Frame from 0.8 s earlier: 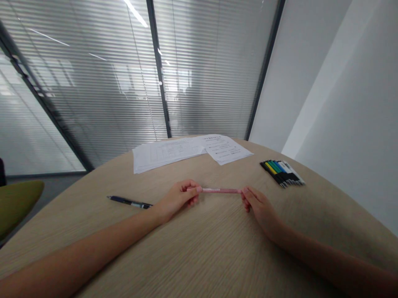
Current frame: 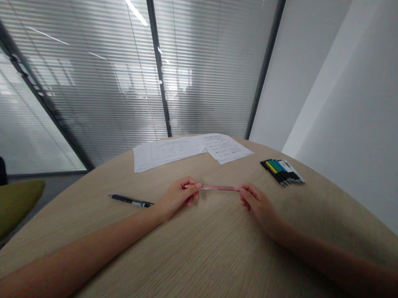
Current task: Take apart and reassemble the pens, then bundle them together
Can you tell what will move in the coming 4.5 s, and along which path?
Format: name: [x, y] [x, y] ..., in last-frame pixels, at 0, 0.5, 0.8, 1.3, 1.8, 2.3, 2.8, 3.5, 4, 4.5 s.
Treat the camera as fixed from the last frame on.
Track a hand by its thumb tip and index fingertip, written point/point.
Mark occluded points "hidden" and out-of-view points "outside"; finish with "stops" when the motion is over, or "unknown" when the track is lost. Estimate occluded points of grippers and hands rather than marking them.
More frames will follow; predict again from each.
pink pen barrel: [214, 188] [214, 189] [213, 187] [213, 187] [210, 184] [200, 180] [196, 175] stops
pen ink refill: hidden hidden hidden hidden hidden [230, 183] [224, 176] stops
pink pen tip cone: [240, 190] [241, 194] [240, 190] [240, 191] [238, 188] [242, 185] [250, 178] hidden hidden hidden
left hand: [202, 186]/[198, 191] [203, 187]/[201, 189] [202, 184]/[198, 189] [201, 183]/[198, 188] [199, 181]/[196, 187] [192, 175]/[189, 184] [185, 170]/[183, 180] stops
right hand: [240, 191]/[237, 196] [242, 189]/[242, 204] [240, 190]/[240, 194] [240, 190]/[241, 201] [240, 188]/[238, 196] [243, 185]/[240, 190] [251, 179]/[248, 181] [253, 185]/[256, 189] [248, 187]/[252, 190] [249, 185]/[253, 189]

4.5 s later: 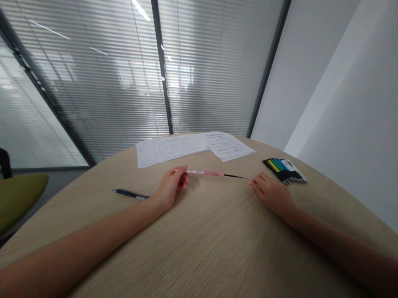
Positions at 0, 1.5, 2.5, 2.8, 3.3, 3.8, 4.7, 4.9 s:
pen ink refill: [226, 175] [229, 181] [228, 180] [227, 176] [224, 169] [225, 172] [233, 182] [235, 178]
small pen spring: [244, 177] [246, 185] [246, 184] [249, 179] [247, 185] [245, 187] [243, 190] [243, 190]
right hand: [251, 183]/[255, 187] [252, 185]/[247, 179] [250, 188]/[249, 188] [255, 181]/[253, 182] [251, 187]/[249, 187] [247, 193]/[246, 196] [250, 188]/[250, 193] [252, 187]/[254, 195]

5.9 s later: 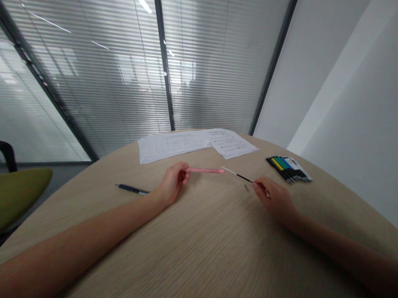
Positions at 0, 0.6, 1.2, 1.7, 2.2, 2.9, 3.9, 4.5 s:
pink pen barrel: [200, 170] [194, 173] [198, 173] [224, 190] [223, 197] [219, 182] [217, 188] [216, 188]
pen ink refill: [238, 175] [240, 185] [237, 183] [252, 190] hidden hidden hidden hidden
left hand: [187, 168]/[188, 171] [184, 170]/[185, 172] [187, 166]/[187, 170] [212, 188]/[210, 189] [213, 201]/[219, 201] [211, 188]/[215, 190] [209, 191]/[211, 190] [209, 191]/[209, 191]
right hand: [254, 186]/[255, 189] [261, 193]/[256, 194] [258, 191]/[256, 193] [258, 192]/[254, 193] [255, 197]/[249, 197] [250, 188]/[247, 188] stops

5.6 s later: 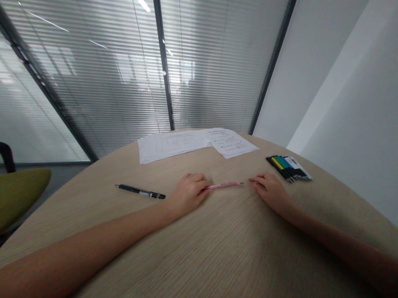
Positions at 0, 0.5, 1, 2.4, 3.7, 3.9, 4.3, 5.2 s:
pink pen barrel: [217, 186] [217, 187] [217, 188] [220, 191] stops
pink pen tip cone: [251, 180] [250, 182] [247, 184] [246, 189] stops
right hand: [256, 183]/[249, 181] [251, 182]/[249, 180] [250, 185]/[249, 186] [249, 189]/[247, 189] [249, 189]/[251, 198] [250, 187]/[245, 187] [249, 189]/[253, 198] [247, 192]/[246, 192]

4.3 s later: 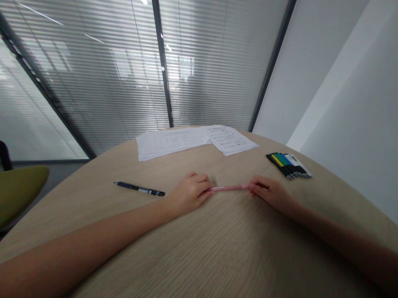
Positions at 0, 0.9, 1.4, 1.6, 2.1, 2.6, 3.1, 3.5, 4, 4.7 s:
right hand: [249, 186]/[252, 195] [247, 189]/[246, 189] [247, 191]/[245, 190] [248, 189]/[249, 196] [249, 188]/[246, 191] [247, 190]/[246, 189] [248, 188]/[248, 191] [250, 186]/[255, 197] [249, 189]/[247, 189] [249, 188]/[247, 193]

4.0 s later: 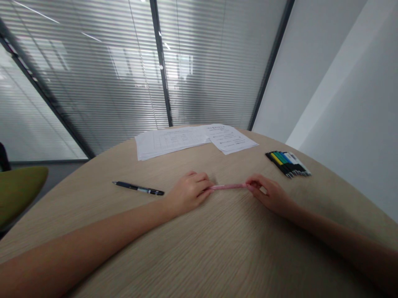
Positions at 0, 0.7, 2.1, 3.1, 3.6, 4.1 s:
pink pen barrel: [222, 187] [223, 188] [228, 184] [281, 177] [273, 167] [280, 163]
pink pen tip cone: [248, 186] [248, 188] [251, 191] [294, 192] hidden hidden
left hand: [212, 190]/[213, 190] [213, 191]/[213, 190] [207, 187]/[212, 180] stops
right hand: [249, 187]/[246, 188] [248, 187]/[247, 192] [251, 192]/[252, 195] [295, 191]/[299, 199] [282, 177]/[284, 182] [293, 173]/[296, 179]

